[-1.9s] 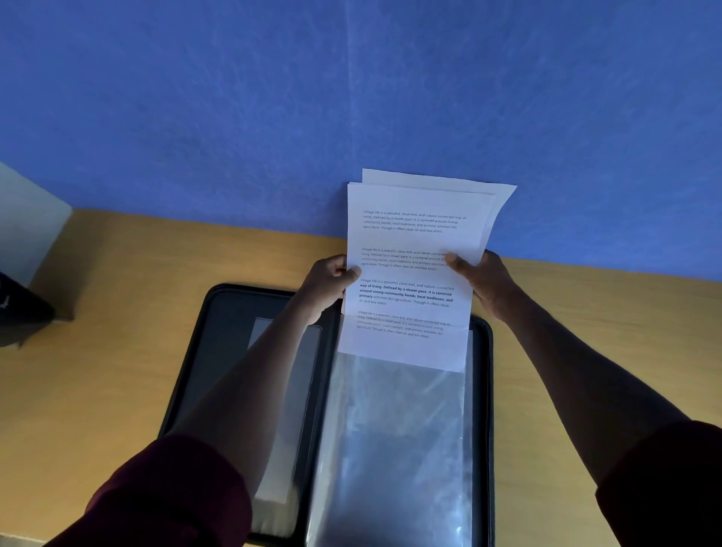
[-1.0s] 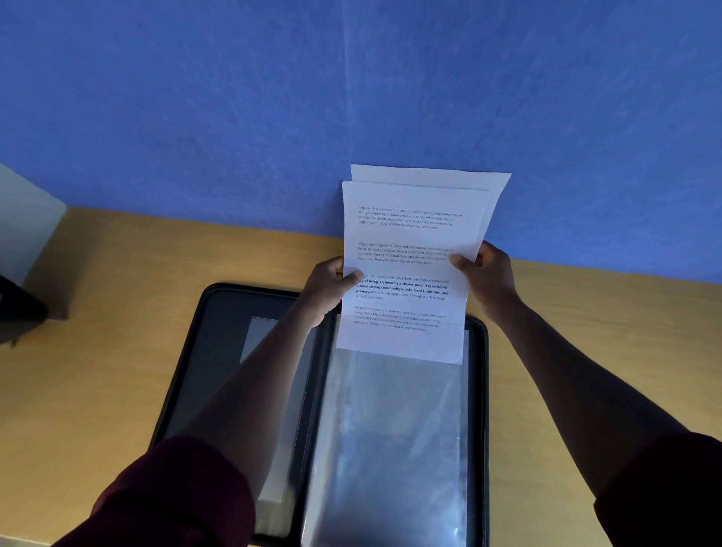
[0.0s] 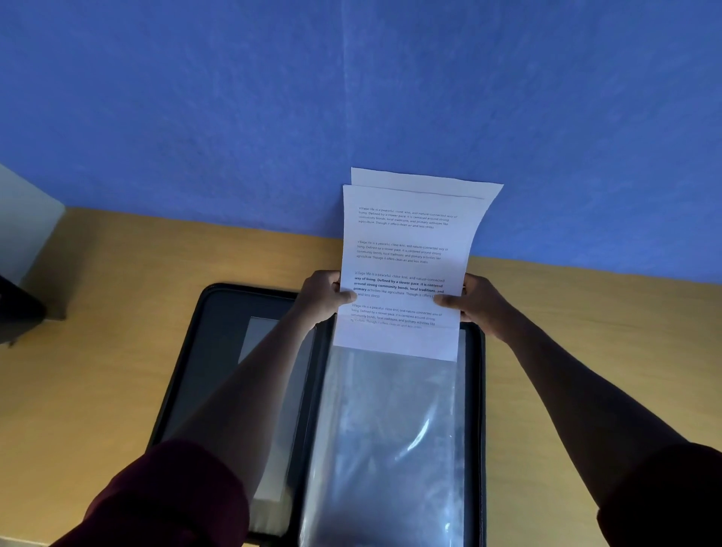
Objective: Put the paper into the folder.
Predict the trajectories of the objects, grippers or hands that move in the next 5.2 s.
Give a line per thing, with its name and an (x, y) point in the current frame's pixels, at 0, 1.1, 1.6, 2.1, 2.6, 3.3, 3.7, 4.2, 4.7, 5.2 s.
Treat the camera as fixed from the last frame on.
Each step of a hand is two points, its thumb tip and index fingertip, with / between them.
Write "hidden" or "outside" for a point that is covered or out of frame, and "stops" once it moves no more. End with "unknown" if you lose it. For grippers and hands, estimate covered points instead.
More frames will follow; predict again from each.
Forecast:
stack of white printed papers: (406, 268) (407, 271) (411, 264) (421, 202) (421, 213) (426, 216) (425, 221) (427, 217) (425, 212) (415, 212)
left hand: (353, 296)/(355, 287) (354, 299)/(351, 290) (353, 281)/(353, 283) (353, 249)/(354, 248) (364, 248)/(364, 234) (360, 242)/(366, 231) (358, 246)/(365, 239) (356, 238)/(363, 233) (364, 331)/(372, 327) (381, 337)/(386, 325)
right hand: (434, 300)/(433, 285) (436, 307)/(438, 291) (452, 267)/(453, 258) (467, 233)/(469, 216) (465, 240)/(476, 218) (470, 244)/(471, 232) (469, 251)/(467, 242) (466, 244)/(471, 234) (459, 240)/(466, 225) (446, 237)/(453, 224)

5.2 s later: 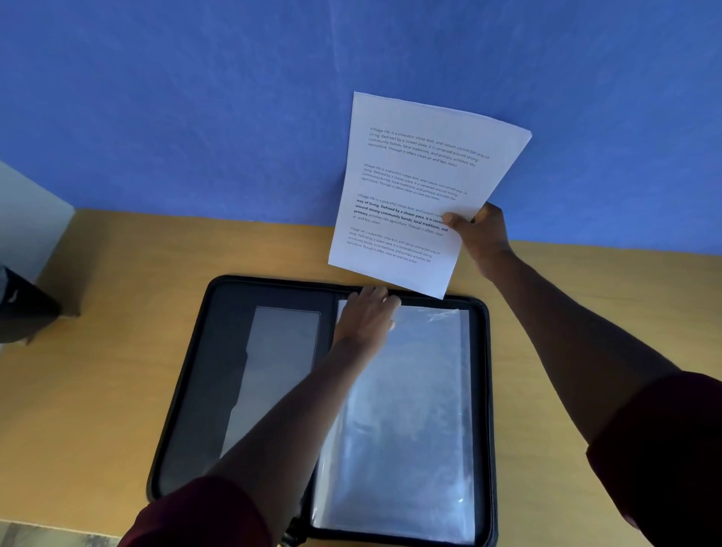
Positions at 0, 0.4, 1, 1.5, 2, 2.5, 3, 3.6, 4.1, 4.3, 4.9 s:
stack of white printed papers: (412, 195) (408, 196) (403, 200) (400, 202) (406, 222) (420, 222) (416, 223) (410, 221) (410, 218) (404, 220) (394, 215)
left hand: (384, 321)/(389, 308) (377, 323)/(386, 318) (383, 307)/(386, 308) (377, 312)/(384, 312) (382, 309)/(384, 314) (360, 313)/(356, 312) (351, 310)/(346, 313) (346, 310)/(345, 312) (353, 309)/(350, 309) (356, 310)/(355, 311) (372, 319)/(373, 317)
right hand: (444, 218)/(451, 205) (439, 221)/(445, 207) (434, 225)/(439, 215) (429, 230)/(434, 220) (439, 248)/(445, 235) (449, 245)/(453, 231) (447, 240)/(449, 226) (442, 234)/(444, 220) (442, 228)/(446, 214) (435, 232)/(438, 218) (425, 231)/(431, 221)

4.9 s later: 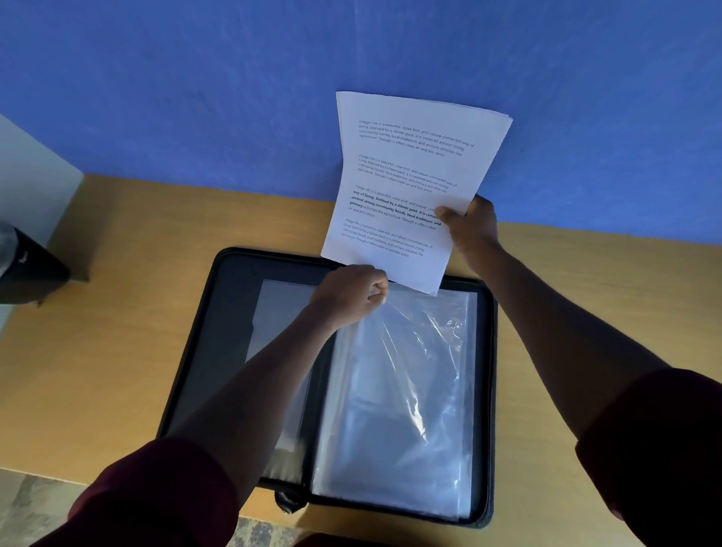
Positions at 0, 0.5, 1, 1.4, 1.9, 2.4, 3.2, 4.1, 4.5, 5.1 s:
stack of white printed papers: (406, 192) (410, 173) (417, 183) (416, 199) (427, 201) (426, 199) (413, 201) (418, 205) (417, 205) (422, 208)
left hand: (379, 297)/(380, 295) (389, 303)/(392, 306) (384, 310)/(386, 313) (381, 303)/(386, 305) (365, 297)/(362, 296) (352, 290)/(354, 287) (343, 286)/(343, 287) (342, 284)/(346, 285) (340, 278)/(345, 282) (343, 296)/(343, 285)
right hand: (437, 210)/(444, 200) (435, 207)/(445, 197) (442, 219)/(454, 210) (448, 227)/(457, 217) (455, 228)/(459, 215) (454, 223)/(458, 210) (447, 219)/(451, 204) (449, 225)/(453, 211) stops

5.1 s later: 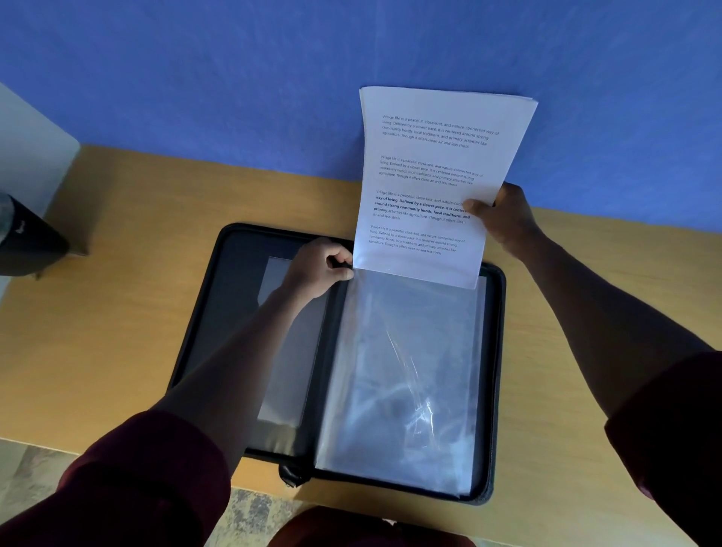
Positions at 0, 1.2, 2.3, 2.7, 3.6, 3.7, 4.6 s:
stack of white printed papers: (433, 188) (431, 195) (432, 191) (429, 193) (422, 194) (424, 197) (419, 240)
left hand: (349, 276)/(350, 266) (357, 270)/(361, 267) (368, 274)/(369, 269) (377, 285)/(371, 281) (359, 273)/(353, 264) (364, 274)/(355, 264) (373, 272)/(363, 269)
right hand: (463, 205)/(468, 191) (464, 207)/(470, 194) (466, 204)/(471, 190) (463, 205)/(468, 192) (456, 207)/(462, 195) (458, 208)/(462, 197) (452, 253)/(453, 238)

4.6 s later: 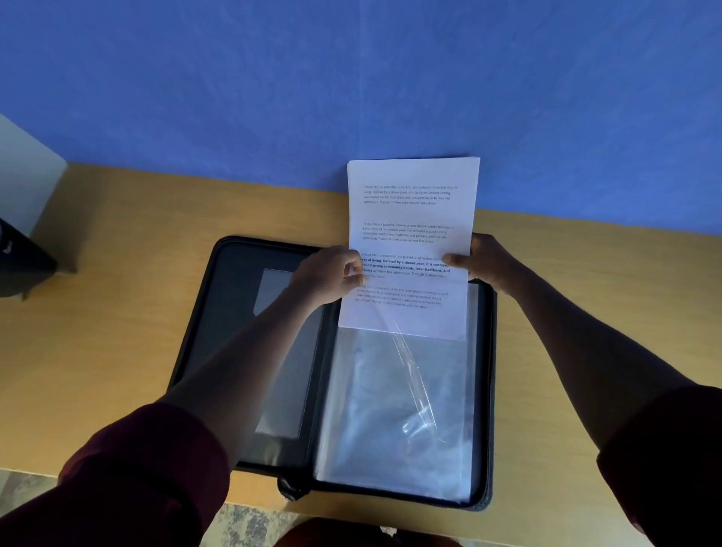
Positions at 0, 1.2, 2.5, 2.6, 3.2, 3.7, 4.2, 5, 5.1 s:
stack of white printed papers: (408, 248) (409, 280) (405, 319) (405, 319) (402, 336) (400, 341) (402, 356) (394, 378) (397, 382)
left hand: (365, 281)/(356, 278) (374, 278)/(374, 279) (380, 277)/(382, 280) (379, 277)/(381, 280) (382, 276)/(380, 280) (378, 279)/(380, 284) (374, 267)/(379, 275) (377, 270)/(376, 273) (379, 271)/(375, 274)
right hand: (441, 259)/(441, 245) (455, 242)/(453, 236) (459, 271)/(457, 250) (457, 264)/(459, 243) (458, 267)/(452, 252) (437, 260)/(424, 251) (431, 273)/(411, 267) (431, 294)/(444, 290) (440, 294)/(454, 290)

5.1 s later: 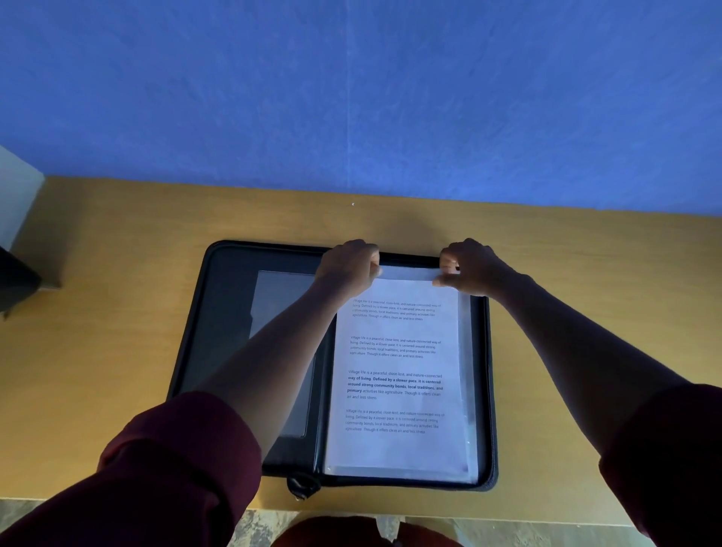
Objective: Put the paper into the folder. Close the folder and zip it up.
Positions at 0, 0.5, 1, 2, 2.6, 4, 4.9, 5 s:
maroon and black zip folder: (328, 359) (328, 359) (328, 359) (328, 359) (330, 364) (423, 379) (402, 362) (402, 363)
left hand: (374, 265)/(371, 268) (366, 269)/(370, 257) (334, 323)/(326, 289) (251, 363)/(196, 319) (195, 318)/(168, 307) (484, 309)/(474, 332) (494, 336)/(470, 305) (500, 339)/(470, 307)
right hand: (435, 284)/(449, 278) (459, 274)/(455, 265) (436, 326)/(446, 292) (416, 364)/(435, 327) (416, 365)/(431, 328) (505, 364)/(516, 323) stops

